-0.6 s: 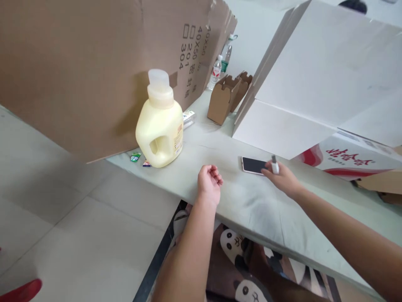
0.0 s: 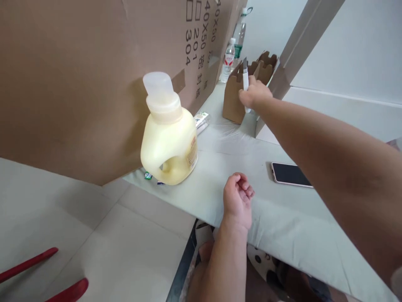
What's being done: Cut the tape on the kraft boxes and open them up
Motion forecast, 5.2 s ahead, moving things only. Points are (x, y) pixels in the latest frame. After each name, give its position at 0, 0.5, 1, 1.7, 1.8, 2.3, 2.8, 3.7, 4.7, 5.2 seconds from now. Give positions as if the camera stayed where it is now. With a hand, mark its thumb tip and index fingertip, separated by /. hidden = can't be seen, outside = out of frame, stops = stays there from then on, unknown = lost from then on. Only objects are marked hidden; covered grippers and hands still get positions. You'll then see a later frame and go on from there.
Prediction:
white utility knife: (246, 80) (374, 177) outside outside outside outside outside outside outside hidden
small taped kraft box: (239, 94) (321, 196) hidden hidden hidden outside hidden outside hidden hidden
left hand: (240, 175)/(242, 181) (212, 179)/(211, 178) (384, 239)/(341, 207) (373, 229)/(359, 217) (358, 221)/(352, 215) (303, 191)/(294, 184) (343, 205)/(313, 197) (379, 242)/(375, 219) (378, 243)/(372, 213) (394, 247)/(372, 212)
right hand: (238, 93)/(244, 85) (323, 175)/(321, 180) outside outside outside outside outside outside outside unknown

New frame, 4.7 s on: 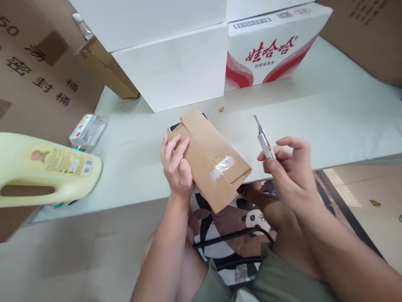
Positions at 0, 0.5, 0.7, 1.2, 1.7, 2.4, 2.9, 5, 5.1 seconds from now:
white utility knife: (266, 147) (316, 187) (296, 198) (281, 191) (280, 188) (266, 151) (261, 133) stops
small taped kraft box: (209, 159) (212, 157) (212, 158) (210, 158) (209, 158) (197, 154) (195, 151) (188, 154) (185, 151)
left hand: (180, 160)/(189, 139) (184, 158)/(193, 138) (185, 158)/(193, 138) (185, 158)/(194, 138) (183, 158)/(193, 138) (170, 153)/(175, 135) (149, 148)/(162, 148) (138, 147)/(151, 150) (124, 151)/(141, 150)
right hand: (267, 158)/(271, 149) (293, 188)/(285, 169) (274, 192)/(264, 183) (256, 183)/(250, 181) (265, 181)/(256, 182) (256, 155)/(258, 139) (237, 166)/(229, 153) (245, 148)/(247, 159) (245, 148)/(250, 159)

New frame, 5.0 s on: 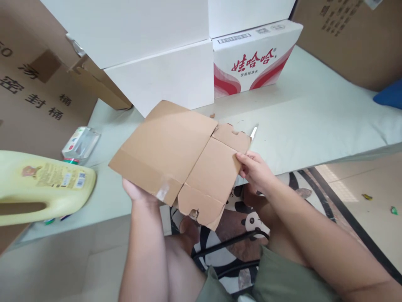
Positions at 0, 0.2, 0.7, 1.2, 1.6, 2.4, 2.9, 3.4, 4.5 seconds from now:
small taped kraft box: (182, 161) (179, 159) (239, 102) (309, 36) stops
small taped kraft box: (106, 85) (106, 85) (106, 85) (106, 85) (106, 85) (106, 85) (92, 79) (157, 186) (184, 160)
left hand: (132, 158)/(145, 160) (119, 163)/(135, 160) (142, 158)/(147, 157) (148, 154)/(153, 156) (136, 158)/(143, 161) (86, 181)/(103, 179) (97, 170)/(112, 175) (67, 188)/(70, 176) (111, 175)/(141, 173)

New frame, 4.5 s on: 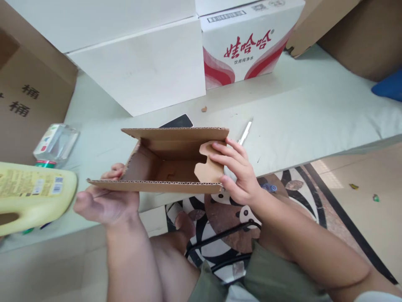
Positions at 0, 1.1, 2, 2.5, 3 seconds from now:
small taped kraft box: (170, 164) (172, 175) (174, 148) (181, 156) (198, 168)
left hand: (79, 187)/(120, 180) (133, 170)/(137, 166) (134, 178)/(153, 164) (148, 160)/(168, 158) unknown
right hand: (219, 176)/(206, 158) (225, 174)/(212, 168) (205, 180)/(200, 147) (222, 180)/(211, 147) (235, 196)/(216, 170)

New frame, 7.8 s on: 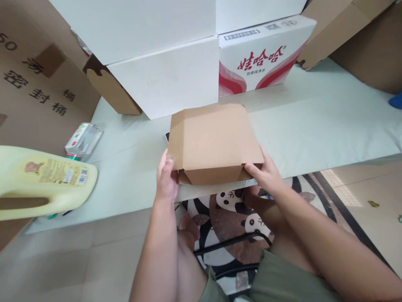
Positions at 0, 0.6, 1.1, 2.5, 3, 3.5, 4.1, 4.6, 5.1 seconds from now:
small taped kraft box: (214, 144) (216, 150) (200, 167) (208, 149) outside (323, 37) stops
small kraft box: (112, 88) (112, 88) (112, 88) (112, 88) (112, 88) (112, 88) (112, 88) (112, 88) (93, 94)
left hand: (173, 157)/(176, 147) (174, 156)/(172, 151) (160, 157)/(160, 163) (159, 150)/(160, 149) (158, 151)/(163, 151) (162, 144)/(167, 148) (122, 160)/(135, 161) (86, 174)/(104, 173) (86, 176)/(99, 176)
right hand: (240, 162)/(243, 140) (260, 145)/(254, 143) (254, 148)/(250, 150) (244, 166)/(248, 171) (387, 134)/(397, 151) unknown

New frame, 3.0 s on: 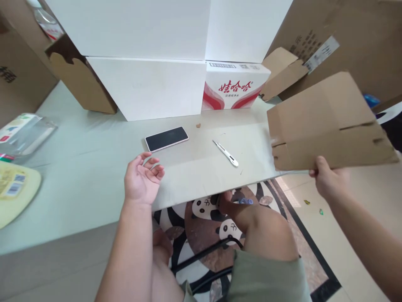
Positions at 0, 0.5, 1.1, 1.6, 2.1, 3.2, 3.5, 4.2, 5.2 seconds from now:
small taped kraft box: (327, 124) (275, 84) stops
small kraft box: (80, 77) (80, 77) (80, 77) (80, 77) (59, 84) (191, 169) (191, 166) (191, 170) (176, 163)
left hand: (142, 155)/(147, 155) (147, 148)/(152, 153) (98, 162)/(113, 165) (39, 178)/(65, 179) (35, 182)/(56, 182) (111, 183)/(140, 161) (134, 181)/(147, 155) (157, 178)/(144, 147) (124, 172)/(133, 161)

